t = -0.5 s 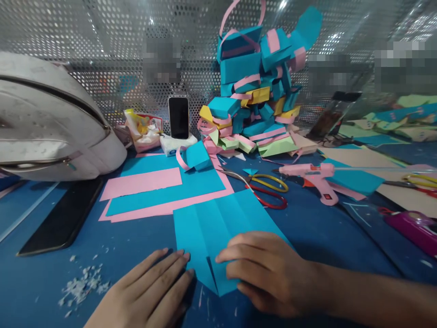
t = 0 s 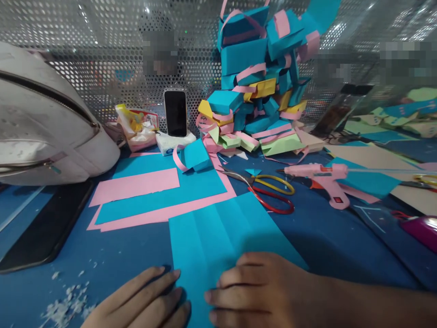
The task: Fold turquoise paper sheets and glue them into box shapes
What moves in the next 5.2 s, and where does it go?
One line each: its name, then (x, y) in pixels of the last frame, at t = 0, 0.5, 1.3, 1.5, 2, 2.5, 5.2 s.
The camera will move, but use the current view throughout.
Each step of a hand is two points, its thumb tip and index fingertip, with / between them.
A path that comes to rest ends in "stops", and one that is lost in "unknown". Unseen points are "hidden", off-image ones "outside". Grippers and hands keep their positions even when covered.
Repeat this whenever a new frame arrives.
creased turquoise paper sheet: (224, 253) (226, 251) (226, 251) (227, 251) (227, 252) (228, 252) (234, 290)
right hand: outside/(214, 320) outside/(216, 323) outside/(208, 310) outside/(202, 294) outside/(202, 294) (244, 321)/(213, 292) outside

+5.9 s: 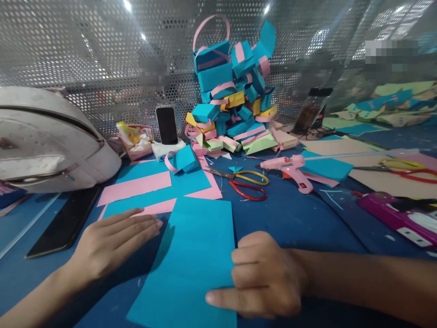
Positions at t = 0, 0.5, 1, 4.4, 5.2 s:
creased turquoise paper sheet: (197, 260) (200, 257) (206, 244) stops
left hand: (140, 236)/(162, 226) (195, 316)/(216, 280) (168, 281)/(197, 272) (179, 275)/(191, 273) (178, 277)/(191, 273)
right hand: (239, 319)/(212, 296) (229, 313)/(214, 293) outside (218, 300)/(210, 293) (217, 304)/(208, 298)

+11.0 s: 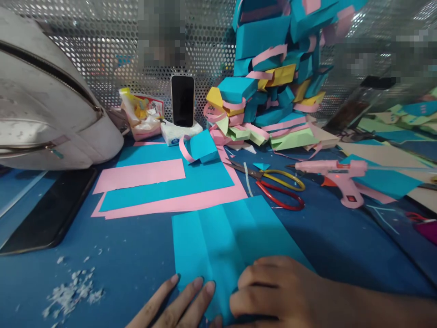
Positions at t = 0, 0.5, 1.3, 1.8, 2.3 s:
creased turquoise paper sheet: (231, 260) (233, 260) (235, 264) (236, 269) (236, 273)
right hand: outside outside (177, 228)/(169, 216) (175, 234)/(169, 224) (174, 235)/(167, 222)

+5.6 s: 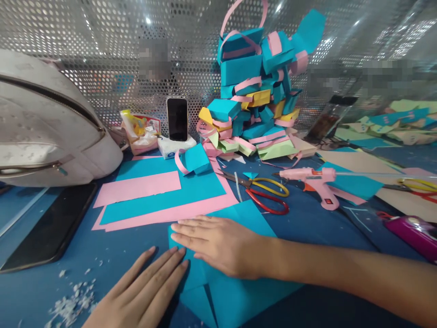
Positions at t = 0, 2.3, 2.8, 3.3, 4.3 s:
right hand: (194, 257)/(174, 238) (196, 254)/(175, 236) (194, 256)/(173, 238) (196, 256)/(174, 237) (193, 274)/(168, 250)

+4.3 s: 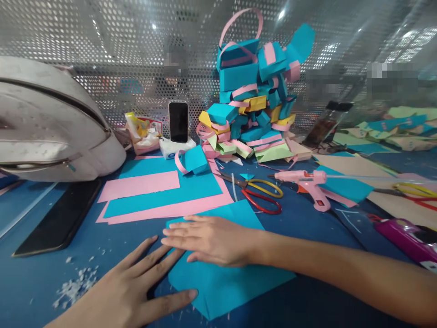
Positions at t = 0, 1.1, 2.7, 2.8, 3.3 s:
creased turquoise paper sheet: (225, 255) (219, 252) (233, 272) (231, 271) (223, 262)
left hand: outside/(198, 292) outside/(196, 293) outside/(264, 321) outside/(267, 325) outside/(270, 322)
right hand: (187, 263)/(164, 241) outside/(235, 250) (301, 321)/(295, 317) (300, 326)/(295, 319) (279, 302)/(275, 290)

